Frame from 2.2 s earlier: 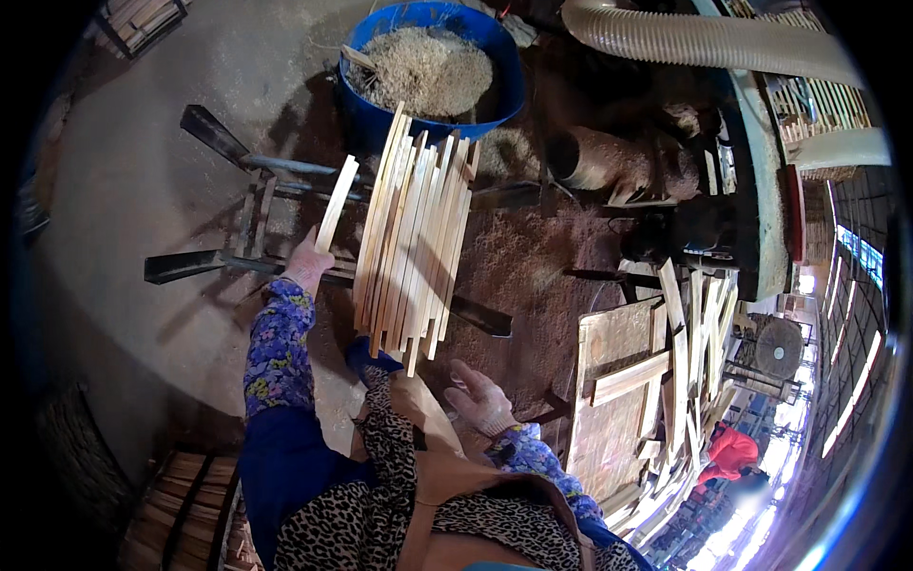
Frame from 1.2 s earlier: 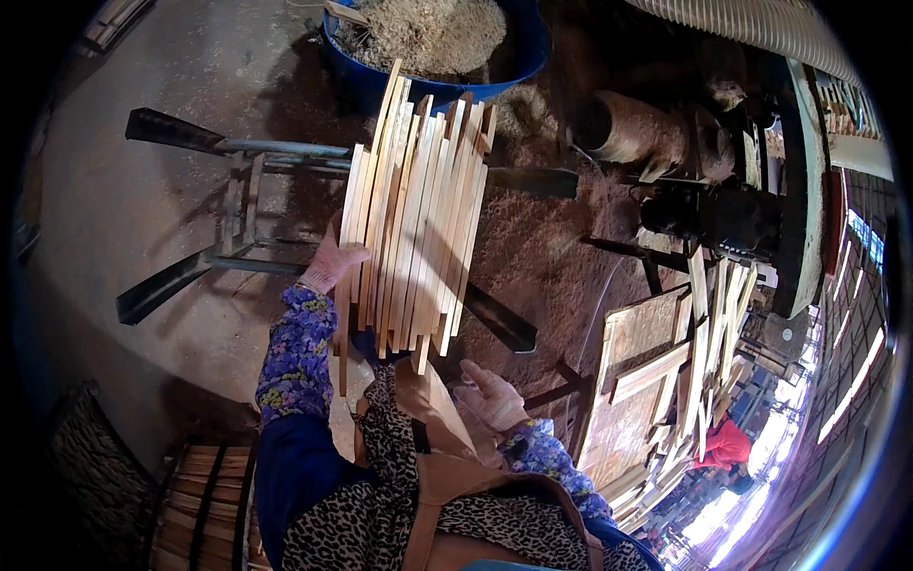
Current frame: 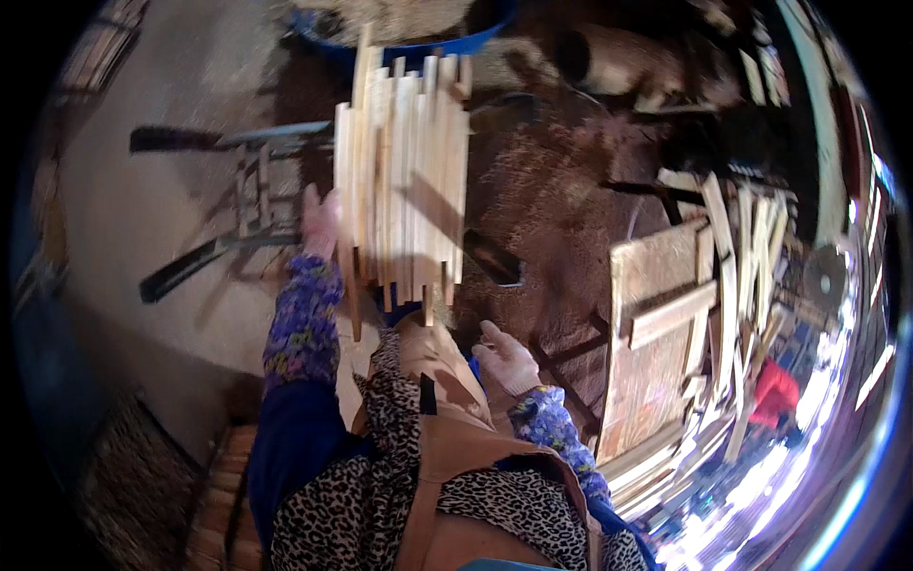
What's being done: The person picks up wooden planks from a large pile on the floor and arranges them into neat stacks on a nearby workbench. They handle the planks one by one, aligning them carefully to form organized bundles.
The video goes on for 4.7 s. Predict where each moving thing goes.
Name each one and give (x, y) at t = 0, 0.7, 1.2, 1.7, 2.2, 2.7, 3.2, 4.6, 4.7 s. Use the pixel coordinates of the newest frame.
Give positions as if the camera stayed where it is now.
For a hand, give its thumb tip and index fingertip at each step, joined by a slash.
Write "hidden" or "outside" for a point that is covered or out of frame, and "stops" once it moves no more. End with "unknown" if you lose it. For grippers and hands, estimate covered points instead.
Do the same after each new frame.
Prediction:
light wooden plank: (672, 313) (700, 319) (696, 386) (680, 446) (689, 453) (689, 453) (689, 453) hidden hidden
pale wooden plank: hidden (697, 378) (697, 378) (697, 378) (693, 400) (682, 418) (651, 436) (659, 440) (660, 442)
long pale wooden plank: hidden (723, 324) (723, 324) (723, 324) (723, 324) (723, 324) (710, 324) (704, 364) (696, 383)
left hand: (343, 188)/(315, 181) (631, 330)/(659, 289) (633, 419)/(629, 394) (677, 387)/(695, 371) (660, 408)/(674, 388) (647, 441)/(656, 419) (707, 292)/(727, 296) (690, 341)/(702, 325) (685, 356)/(701, 342)
right hand: (477, 351)/(488, 325) (603, 391)/(606, 374) (650, 397)/(653, 370) (622, 455)/(637, 458) (639, 445)/(648, 451) (666, 418)/(665, 404) (621, 458)/(614, 457) (618, 459)/(625, 464) (617, 460)/(622, 464)

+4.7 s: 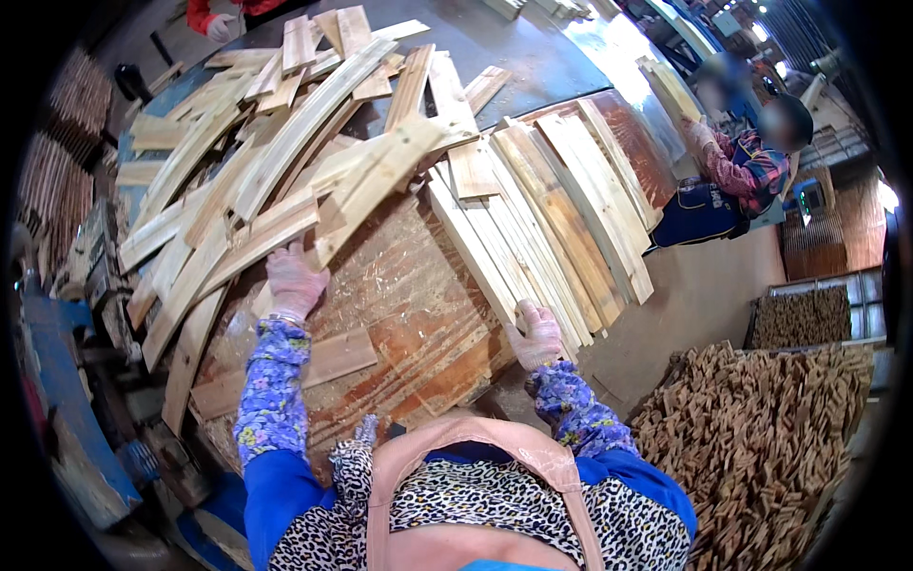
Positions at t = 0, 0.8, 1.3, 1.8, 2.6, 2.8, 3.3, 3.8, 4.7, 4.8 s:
long pale wooden plank: (364, 193) (361, 111) (493, 175) (704, 222) (615, 213) (615, 213) hidden hidden hidden hidden
wide pale wooden plank: (599, 203) (599, 203) (599, 203) (601, 221) (510, 212) (477, 249) (282, 549) outside (339, 551) (346, 558)
left hand: (324, 272)/(297, 241) (353, 180)/(337, 156) (514, 207)/(463, 180) (614, 206)/(572, 175) (535, 240)/(500, 196) (481, 322)/(480, 281) (327, 523)/(307, 543) outside (371, 552)/(368, 552) (374, 553)/(371, 553)
right hand: (510, 327)/(521, 309) (505, 328)/(516, 315) (537, 305)/(542, 260) (676, 296)/(680, 272) (628, 252)/(632, 232) (577, 283)/(591, 248) (355, 525)/(347, 516) (362, 534)/(346, 524) (403, 493)/(396, 480) (406, 488)/(401, 475)

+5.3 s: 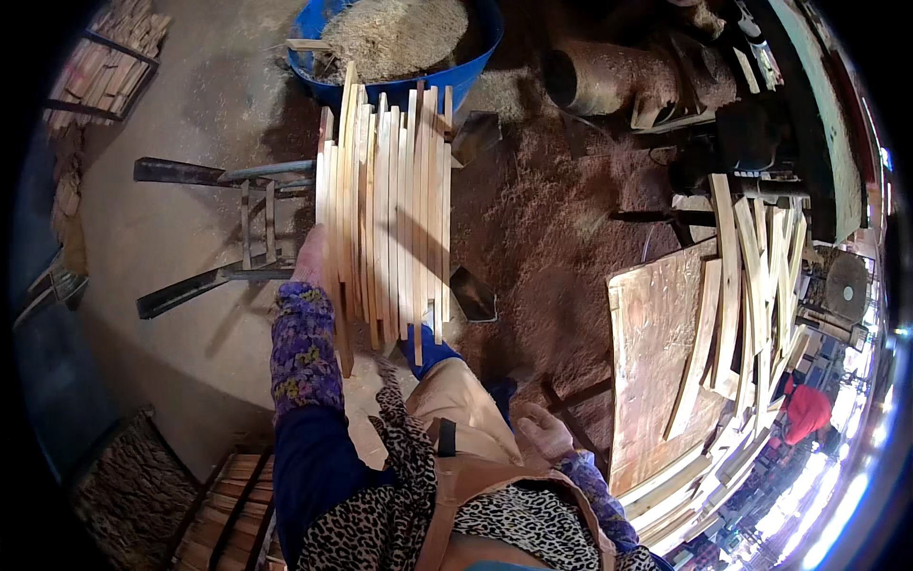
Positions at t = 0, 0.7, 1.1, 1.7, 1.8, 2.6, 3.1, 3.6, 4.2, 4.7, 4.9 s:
reddish wooden plank: (696, 350) (696, 350) (683, 378) (686, 424) (682, 440) (671, 477) hidden hidden hidden hidden hidden
tan knotted wooden plank: (729, 278) (729, 278) (729, 278) (729, 278) (729, 278) (706, 266) (750, 413) (707, 515) (695, 530) hidden hidden
yellowish wooden plank: hidden (734, 371) (734, 371) (734, 371) (734, 371) (734, 371) (734, 371) (734, 371) (718, 409) (717, 499) (684, 536)
streaked wooden plank: hidden hidden (744, 336) (744, 336) (744, 336) (744, 336) (744, 336) (744, 336) (744, 336) (721, 344) (715, 337)
left hand: (327, 240)/(317, 242) (345, 304)/(330, 299) (599, 386)/(593, 371) (662, 446)/(664, 437) (663, 457)/(664, 446) (706, 269)/(682, 256) (723, 403)/(731, 393) (723, 395)/(745, 376) (680, 447)/(668, 426) (728, 343)/(726, 307) (732, 336)/(733, 301)
right hand: (523, 423)/(523, 410) (654, 393)/(668, 379) (659, 430)/(650, 411) (641, 471)/(646, 464) (646, 476)/(649, 470) (640, 485)/(655, 478) (693, 479)/(717, 470) (685, 530)/(683, 530) (694, 478)/(691, 470) (690, 525)/(692, 522) (674, 552)/(672, 547)

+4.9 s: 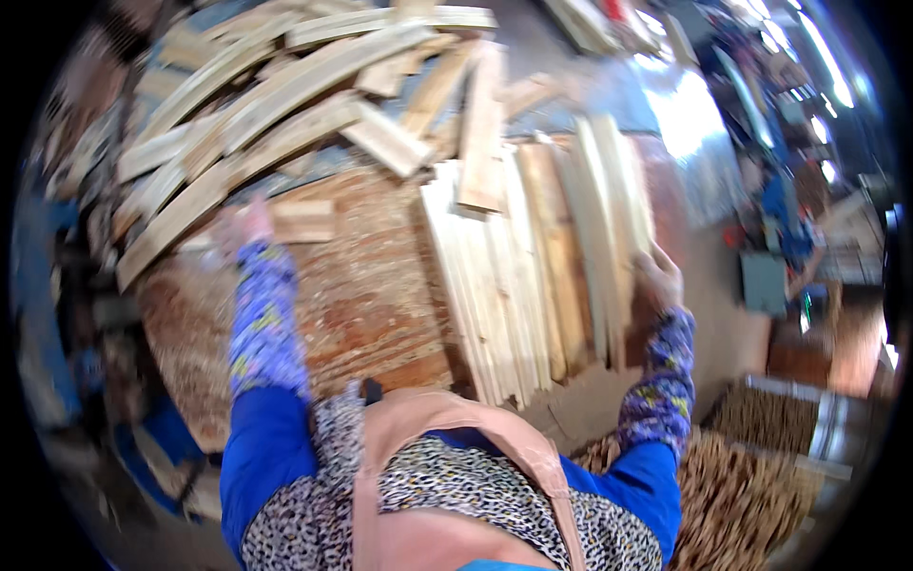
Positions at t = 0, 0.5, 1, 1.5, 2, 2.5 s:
yellowish wooden plank: (623, 221) (606, 237) (606, 237) (606, 237) (606, 237) hidden
streaked wooden plank: (264, 224) (348, 291) (405, 267) (441, 265) (429, 253) hidden
broad light wooden plank: (174, 223) (174, 223) (189, 268) (236, 308) (309, 257) (266, 320)
left hand: (260, 195)/(217, 214) (358, 316)/(344, 285) (210, 233)/(171, 269) (236, 328)/(237, 279) (307, 287)/(317, 248) (278, 352)/(243, 313)
right hand: (642, 253)/(639, 241) (365, 294)/(377, 274) (415, 285)/(423, 266) (459, 314)/(481, 285) (450, 310)/(471, 281) (353, 353)/(357, 337)

